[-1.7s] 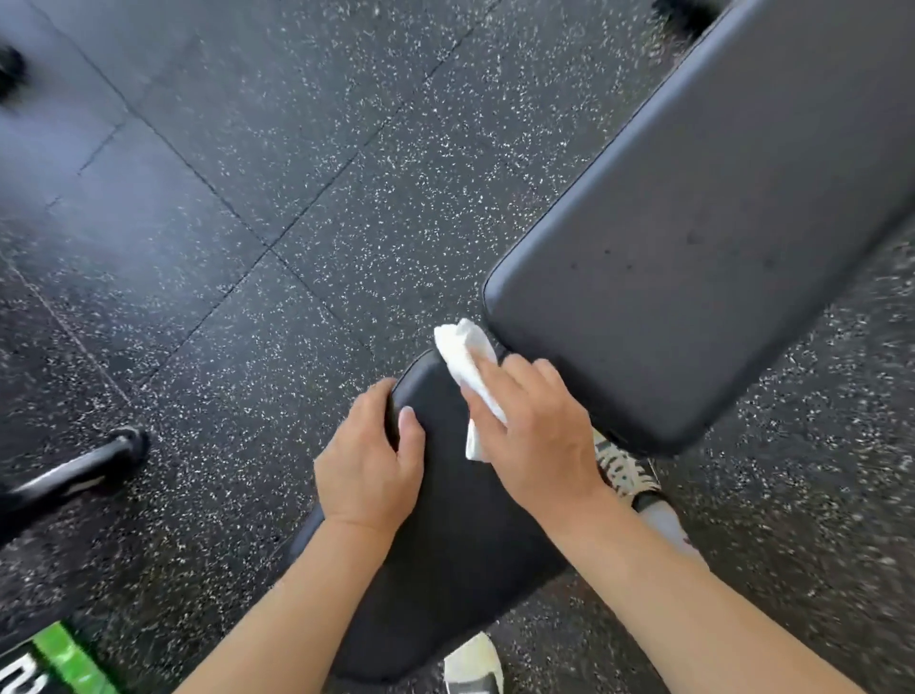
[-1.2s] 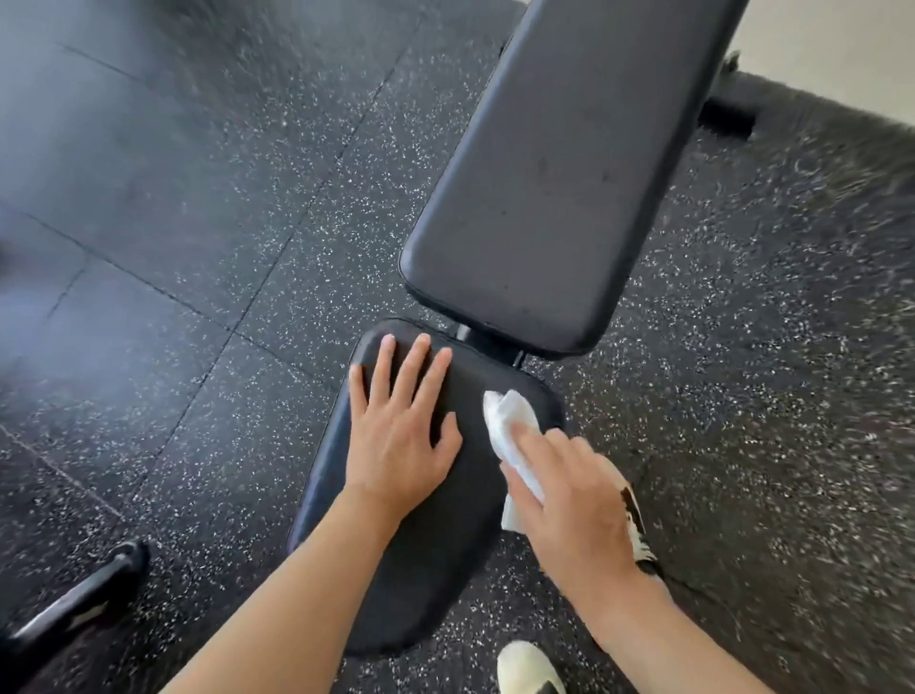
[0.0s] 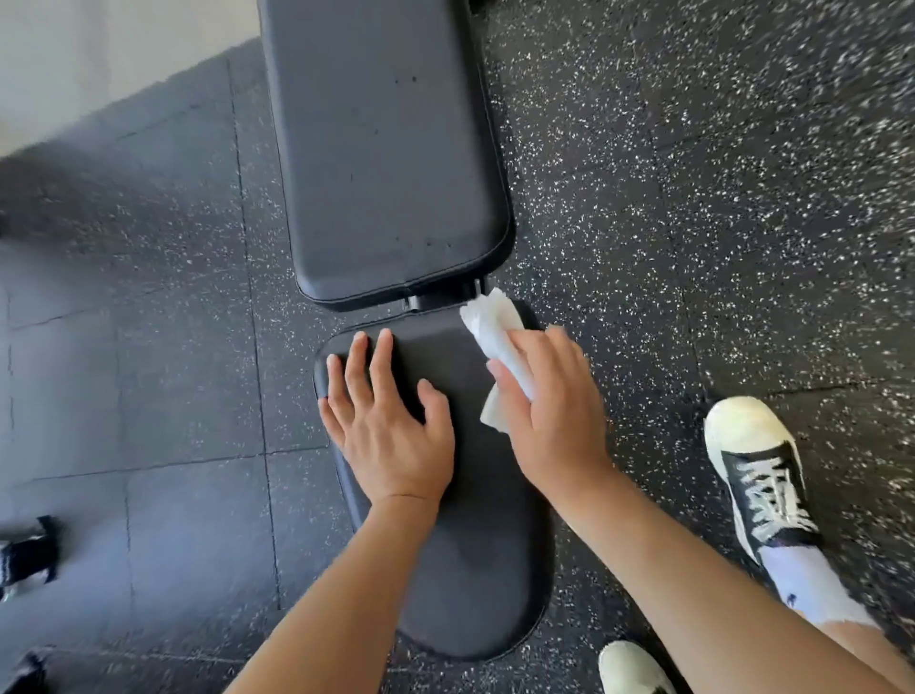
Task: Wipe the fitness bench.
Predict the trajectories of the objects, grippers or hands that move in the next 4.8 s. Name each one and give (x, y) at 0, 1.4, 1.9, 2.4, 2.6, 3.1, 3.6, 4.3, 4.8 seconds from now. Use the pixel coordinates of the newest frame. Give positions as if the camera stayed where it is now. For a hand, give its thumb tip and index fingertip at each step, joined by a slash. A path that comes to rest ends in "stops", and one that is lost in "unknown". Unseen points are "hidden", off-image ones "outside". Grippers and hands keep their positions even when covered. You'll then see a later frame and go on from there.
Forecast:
white cleaning cloth: (499, 346) (504, 505) (441, 297) (451, 372) (436, 358) (412, 228) (347, 280) (305, 277) (357, 178)
left hand: (419, 386)/(382, 337) (417, 385)/(381, 337) (408, 388)/(377, 337) (411, 386)/(378, 341) (413, 385)/(379, 338) (374, 337)/(361, 322) (362, 332)/(348, 331) (360, 332)/(355, 334) (358, 334)/(361, 334)
right hand: (500, 358)/(507, 351) (513, 527)/(507, 491) (441, 299)/(449, 287) (464, 378)/(452, 361) (438, 370)/(432, 350) (418, 223)/(407, 216) (335, 291)/(328, 267) (300, 285)/(282, 269) (352, 182)/(327, 164)

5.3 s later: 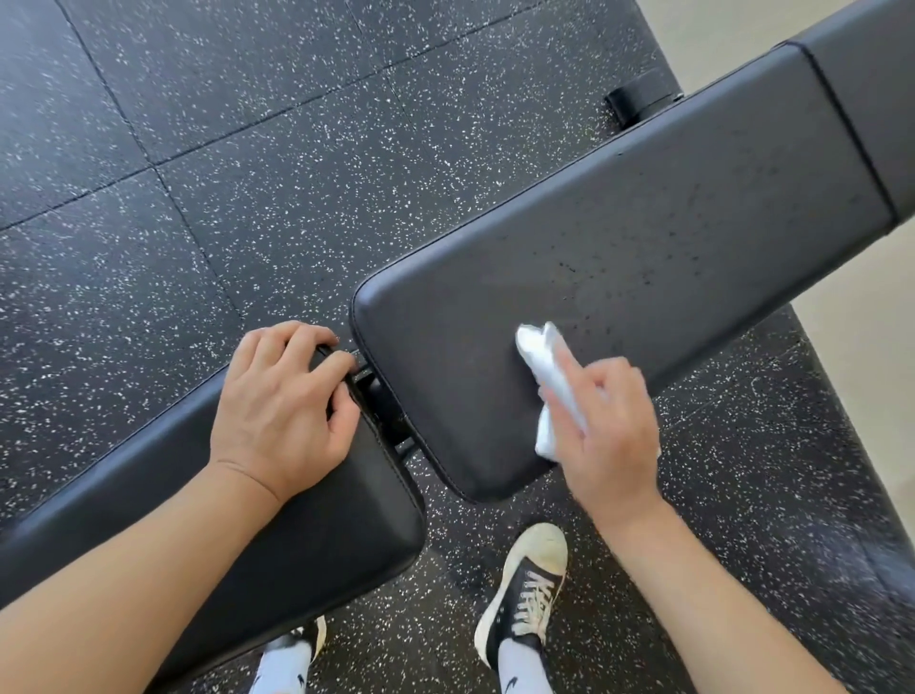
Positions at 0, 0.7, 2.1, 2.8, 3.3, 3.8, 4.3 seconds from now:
white cleaning cloth: (553, 384) (602, 363) (593, 330) (561, 350) (447, 305) (531, 224) (600, 325)
left hand: (337, 377)/(338, 365) (380, 363)/(372, 293) (415, 339)/(386, 267) stops
right hand: (552, 377)/(560, 336) (598, 363)/(611, 317) (591, 328)/(600, 292) (568, 351)/(571, 312) (447, 314)/(450, 276) (520, 229)/(535, 200) (604, 323)/(605, 285)

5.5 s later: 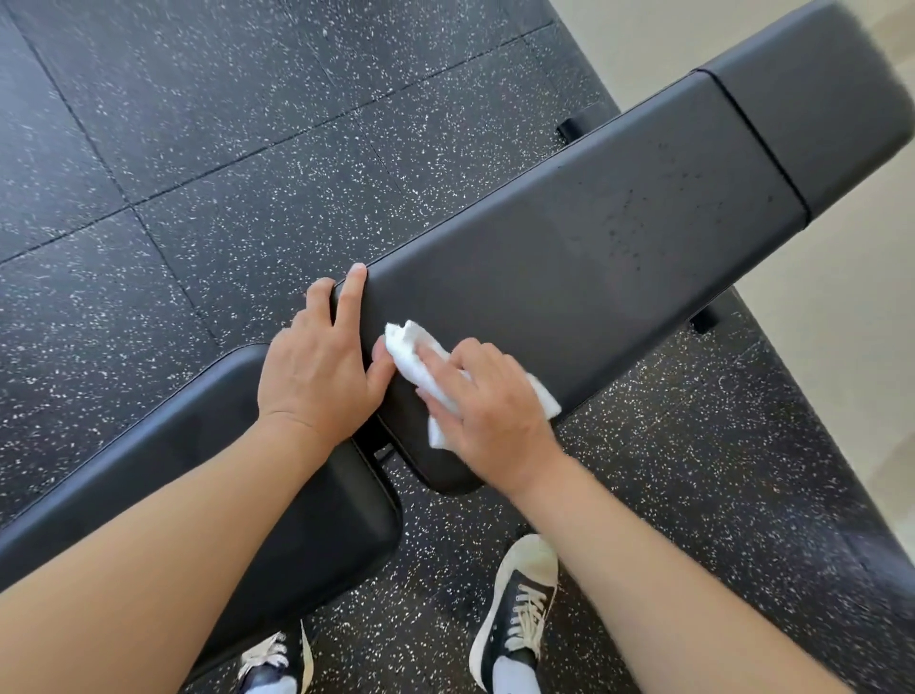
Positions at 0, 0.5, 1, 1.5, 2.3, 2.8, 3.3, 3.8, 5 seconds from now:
white cleaning cloth: (427, 372) (420, 392) (511, 259) (504, 204) (369, 240) (453, 207) (554, 314) (620, 318) (504, 152)
left hand: (384, 337)/(352, 270) (376, 334)/(352, 271) (362, 329)/(338, 275) (361, 333)/(340, 283) (364, 335)/(341, 298) (365, 335)/(341, 285) (402, 327)/(396, 274) (489, 227)/(460, 209) (485, 232)/(455, 210)
right hand: (435, 377)/(433, 337) (423, 404)/(426, 352) (504, 268)/(523, 220) (504, 214)/(504, 179) (363, 222)/(391, 241) (444, 205)/(462, 213) (557, 319)/(556, 283) (624, 325)/(626, 300) (507, 162)/(516, 154)

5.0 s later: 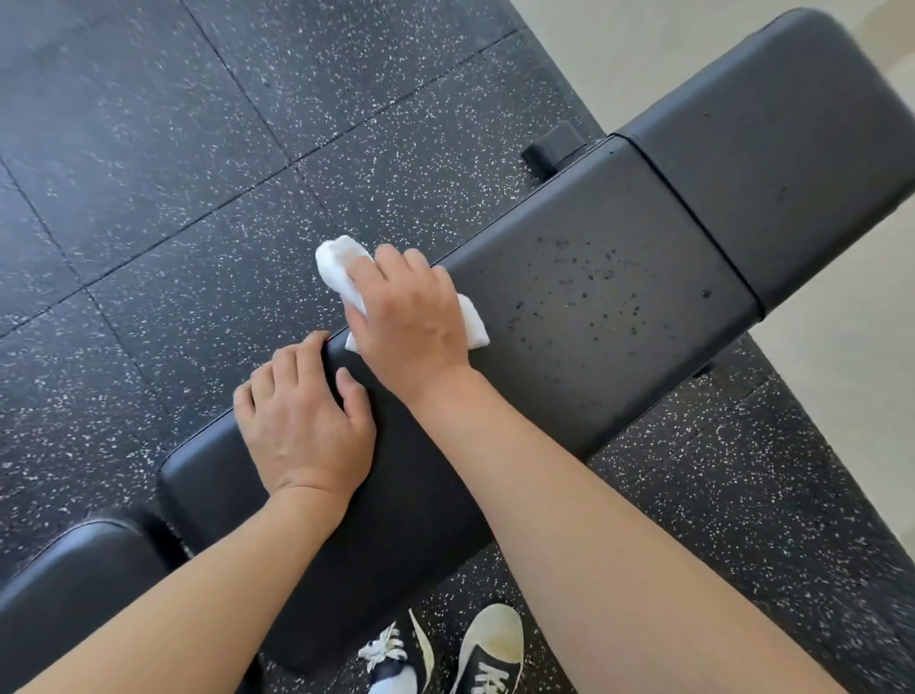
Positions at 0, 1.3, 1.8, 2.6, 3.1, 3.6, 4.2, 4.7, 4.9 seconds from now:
white cleaning cloth: (355, 282) (467, 394) (454, 371) (458, 368) (452, 228) (528, 373) (523, 440) (465, 475) (616, 381)
left hand: (340, 374)/(315, 342) (336, 371)/(313, 340) (335, 373)/(312, 341) (336, 373)/(312, 339) (335, 372)/(312, 340) (333, 372)/(312, 340) (366, 394)/(386, 324) (445, 308)/(418, 267) (464, 288)/(433, 252)
right hand: (359, 293)/(371, 281) (478, 393)/(469, 382) (469, 372)/(461, 355) (475, 376)/(461, 345) (445, 228)/(462, 228) (538, 372)/(526, 352) (539, 455)/(521, 415) (480, 500)/(467, 465) (624, 394)/(626, 366)

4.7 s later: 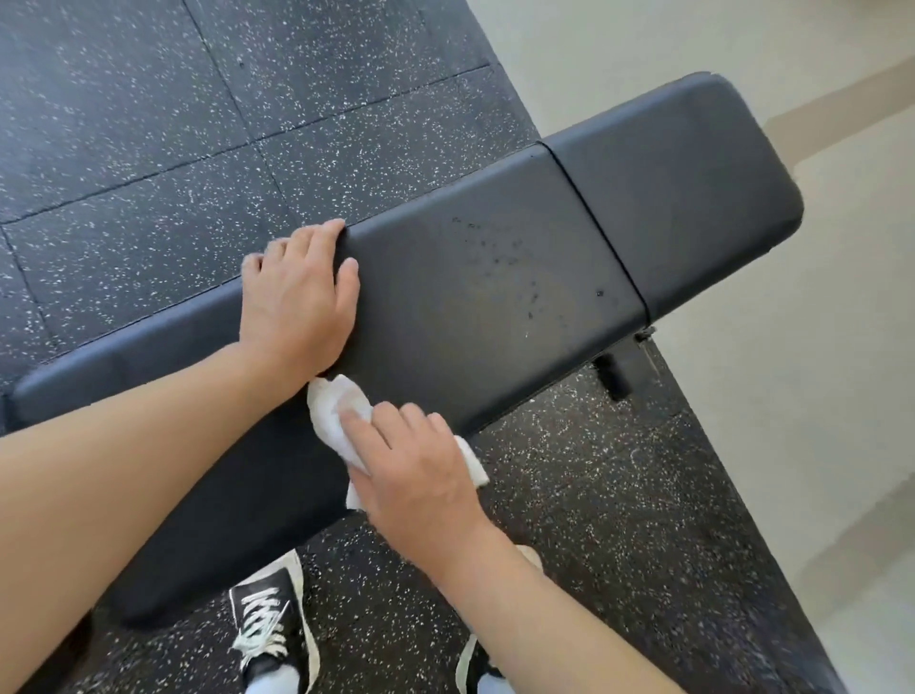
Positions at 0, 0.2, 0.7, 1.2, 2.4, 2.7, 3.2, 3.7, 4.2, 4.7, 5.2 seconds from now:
white cleaning cloth: (345, 428) (507, 358) (388, 396) (557, 293) (444, 265) (496, 323) (424, 233) (531, 197) (553, 221) (497, 153) (412, 219)
left hand: (349, 262)/(333, 225) (373, 250)/(352, 214) (373, 252)/(351, 218) (373, 252)/(350, 217) (369, 255)/(349, 218) stops
right hand: (355, 454)/(349, 419) (512, 369)/(518, 345) (400, 419)/(391, 392) (554, 307)/(566, 300) (446, 267)/(455, 258) (494, 324)/(500, 318) (426, 238)/(436, 235) (516, 201)/(532, 214) (546, 224)/(562, 243) (487, 136)/(505, 140) (415, 225)/(429, 223)

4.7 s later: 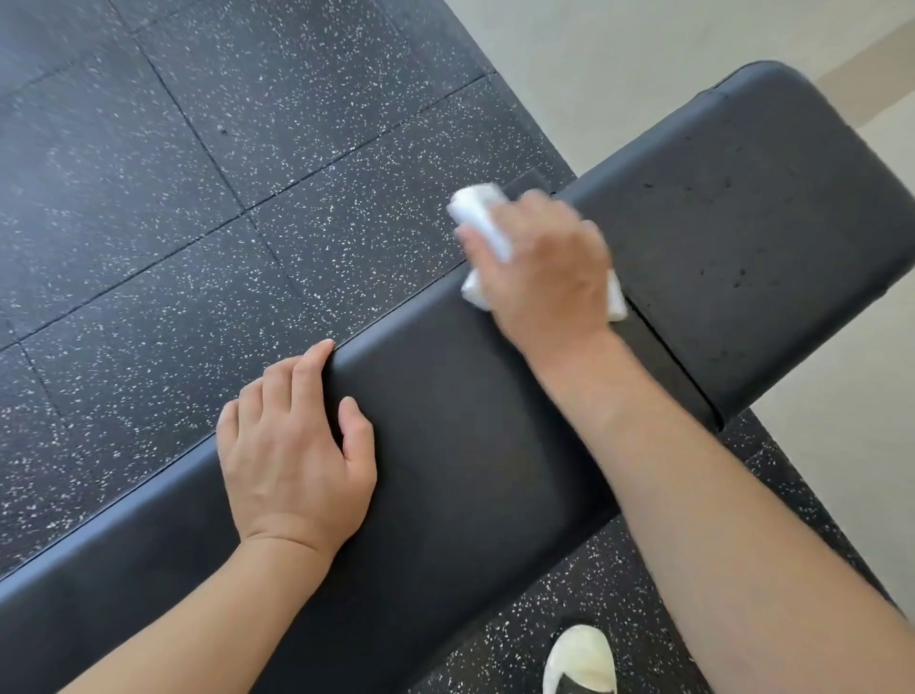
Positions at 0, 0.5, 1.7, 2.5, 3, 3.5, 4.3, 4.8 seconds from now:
white cleaning cloth: (488, 238) (387, 350) (700, 426) (509, 489) (358, 342) (412, 276) (52, 523) (506, 211)
left hand: (340, 400)/(314, 348) (342, 403)/(315, 351) (342, 398)/(314, 348) (346, 399)/(316, 351) (343, 405)/(317, 355) (176, 519)/(164, 462) (14, 586)/(57, 560) (322, 356)/(339, 389)
right hand: (471, 224)/(497, 216) (389, 360)/(409, 348) (697, 426)/(712, 436) (526, 498)/(525, 473) (360, 356)/(377, 340) (399, 277)/(423, 277) (43, 525)/(95, 517) (515, 177)/(525, 218)

